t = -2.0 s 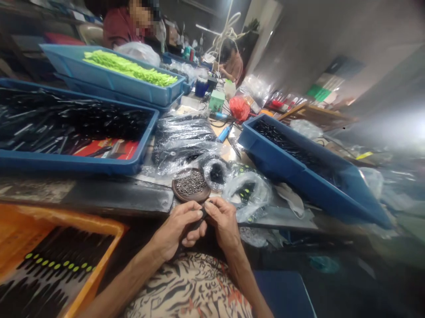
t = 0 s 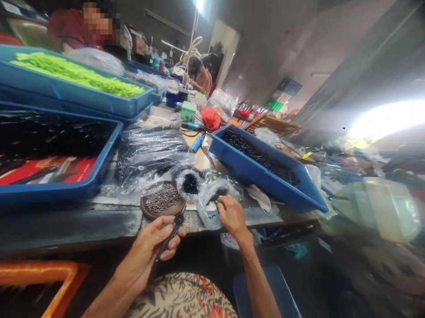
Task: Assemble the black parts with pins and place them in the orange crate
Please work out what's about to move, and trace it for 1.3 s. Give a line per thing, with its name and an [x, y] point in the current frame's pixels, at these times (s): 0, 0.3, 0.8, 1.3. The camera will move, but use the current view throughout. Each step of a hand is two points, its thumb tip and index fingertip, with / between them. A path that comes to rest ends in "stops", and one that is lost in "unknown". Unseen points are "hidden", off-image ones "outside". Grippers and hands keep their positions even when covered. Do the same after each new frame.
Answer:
long black plastic part: [173, 232] [169, 233] [170, 231] [165, 229]
small black cap piece: hidden hidden [210, 205] [179, 224]
left hand: [177, 226]/[175, 223] [174, 227]/[171, 224] [174, 224]/[173, 222] [167, 220]/[172, 217]
right hand: [222, 203]/[217, 205] [220, 204]/[215, 205] [214, 201]/[211, 210] [183, 222]/[181, 228]

